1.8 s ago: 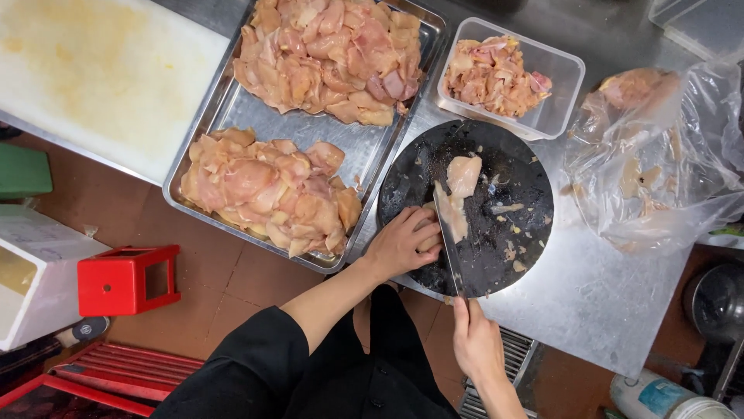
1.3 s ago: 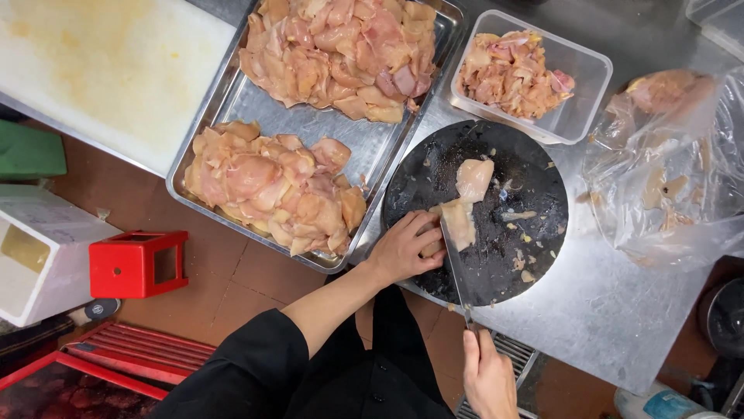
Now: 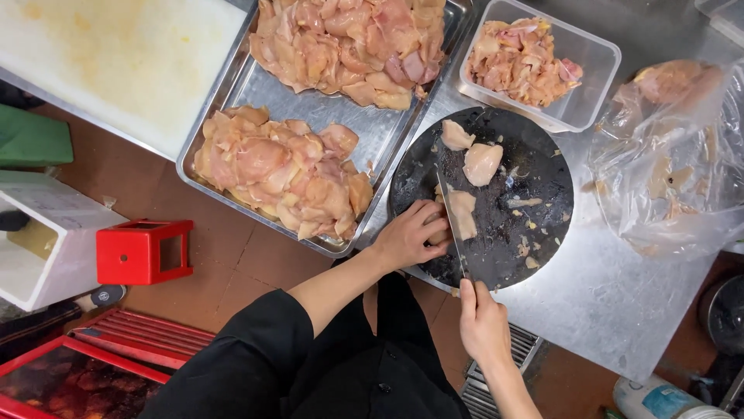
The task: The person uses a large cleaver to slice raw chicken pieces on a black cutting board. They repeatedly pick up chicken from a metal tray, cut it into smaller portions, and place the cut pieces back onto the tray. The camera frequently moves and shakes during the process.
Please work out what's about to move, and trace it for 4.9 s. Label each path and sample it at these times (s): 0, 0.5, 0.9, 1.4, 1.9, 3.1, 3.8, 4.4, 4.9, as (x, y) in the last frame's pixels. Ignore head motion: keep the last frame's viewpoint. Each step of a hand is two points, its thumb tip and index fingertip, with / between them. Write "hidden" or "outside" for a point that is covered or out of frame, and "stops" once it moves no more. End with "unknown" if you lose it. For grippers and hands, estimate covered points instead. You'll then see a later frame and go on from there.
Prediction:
cleaver with dark wooden handle: (450, 219) (450, 211) (456, 204) (520, 227) (446, 233) (490, 240) (444, 248) (458, 260) (445, 221)
raw chicken piece: (449, 218) (450, 215) (444, 214) (446, 217) (449, 218) (440, 220) (443, 225) (445, 219) (434, 233)
left hand: (452, 238)/(451, 225) (453, 238)/(449, 225) (449, 235)/(453, 224) (453, 231)/(448, 211) (443, 239)/(434, 239) (439, 236)/(440, 230) (436, 240)/(435, 234) (440, 236)/(439, 227) (436, 238)/(439, 235)
right hand: (466, 283)/(466, 307) (465, 268)/(463, 279) (458, 256)/(470, 271) (534, 281)/(513, 309) (460, 293)/(461, 306) (502, 290)/(488, 320) (459, 305)/(459, 318) (468, 321)/(468, 329) (454, 269)/(452, 284)

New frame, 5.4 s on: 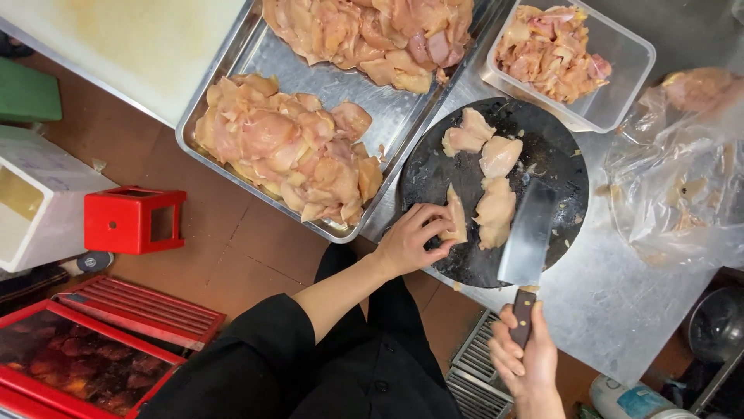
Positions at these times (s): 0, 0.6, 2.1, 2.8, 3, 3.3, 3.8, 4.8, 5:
cleaver with dark wooden handle: (528, 242) (444, 235) (472, 228) (463, 241) (453, 246) (463, 258) (467, 250) (488, 242) (516, 247)
raw chicken piece: (453, 218) (454, 216) (454, 223) (460, 232) (456, 224) (456, 223) (459, 221) (455, 231) (450, 229)
left hand: (454, 237)/(452, 230) (444, 239)/(445, 223) (453, 240)/(452, 232) (451, 243)/(452, 238) (451, 243)/(447, 236) (452, 240)/(450, 233) (456, 237)/(455, 227) (454, 247)/(460, 217) (442, 246)/(447, 228)
right hand: (536, 301)/(512, 325) (456, 299)/(457, 314) (494, 273)/(491, 310) (486, 301)/(494, 330) (479, 301)/(488, 329) (484, 319)/(490, 342) (487, 308)/(491, 335) (512, 299)/(510, 342) (535, 311)/(521, 345)

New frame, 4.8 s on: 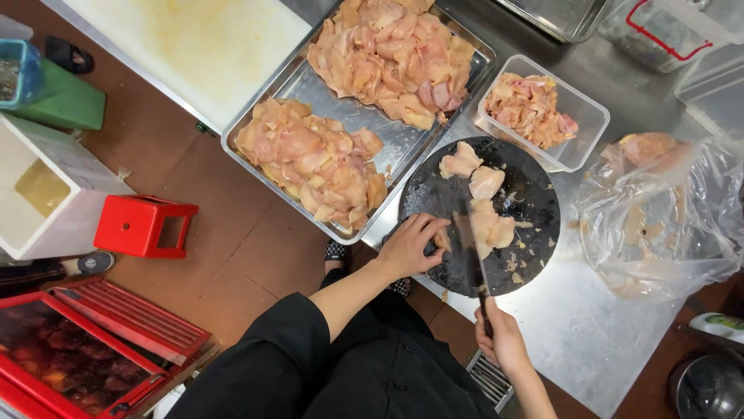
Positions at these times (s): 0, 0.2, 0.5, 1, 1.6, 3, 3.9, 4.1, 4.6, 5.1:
cleaver with dark wooden handle: (468, 244) (491, 249) (506, 256) (493, 254) (513, 262) (462, 280) (442, 241) (442, 243) (431, 239) (429, 243)
raw chicken piece: (442, 236) (438, 236) (442, 238) (440, 235) (433, 225) (442, 224) (439, 216) (437, 218) (443, 219) (444, 219)
left hand: (441, 250)/(447, 224) (430, 251)/(435, 234) (435, 233)/(436, 233) (435, 236)/(446, 215) (433, 220)/(420, 220) (439, 230)/(454, 224) (437, 225)/(433, 221) (436, 224)/(441, 217) (431, 223)/(434, 217) (429, 224)/(431, 224)
right hand: (486, 294)/(483, 333) (505, 304)/(492, 335) (504, 307)/(490, 333) (495, 303)/(480, 332) (491, 314)/(486, 333) (438, 322)/(417, 322) (414, 274)/(396, 283) (414, 278)/(396, 286) (407, 283)/(410, 284) (410, 290)/(412, 300)

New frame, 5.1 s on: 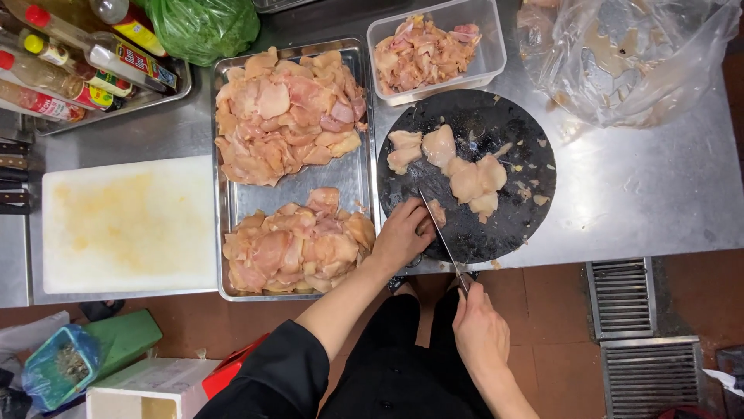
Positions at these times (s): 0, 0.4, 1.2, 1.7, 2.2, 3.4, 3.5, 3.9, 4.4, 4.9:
cleaver with dark wooden handle: (442, 240) (431, 210) (508, 216) (577, 229) (484, 234) (434, 220) (433, 224) (465, 256) (492, 251) (567, 242)
raw chicken piece: (434, 214) (435, 212) (431, 219) (428, 223) (425, 221) (421, 215) (420, 219) (416, 219) (425, 220) (347, 138)
left hand: (426, 227)/(427, 227) (427, 228)/(427, 221) (433, 194)/(454, 204) (458, 159)/(462, 167) (425, 220)/(419, 217) (423, 223)/(425, 221) (422, 222)/(423, 221) (398, 214)/(397, 210) (420, 236)/(427, 210) (347, 134)/(357, 130)
right hand: (460, 295)/(470, 301) (455, 263)/(466, 267) (517, 294)/(501, 303) (564, 295)/(546, 303) (495, 290)/(487, 308) (441, 265)/(436, 285) (439, 270)/(433, 291) (476, 311)/(471, 330) (497, 307)/(487, 325) (558, 301)/(541, 318)

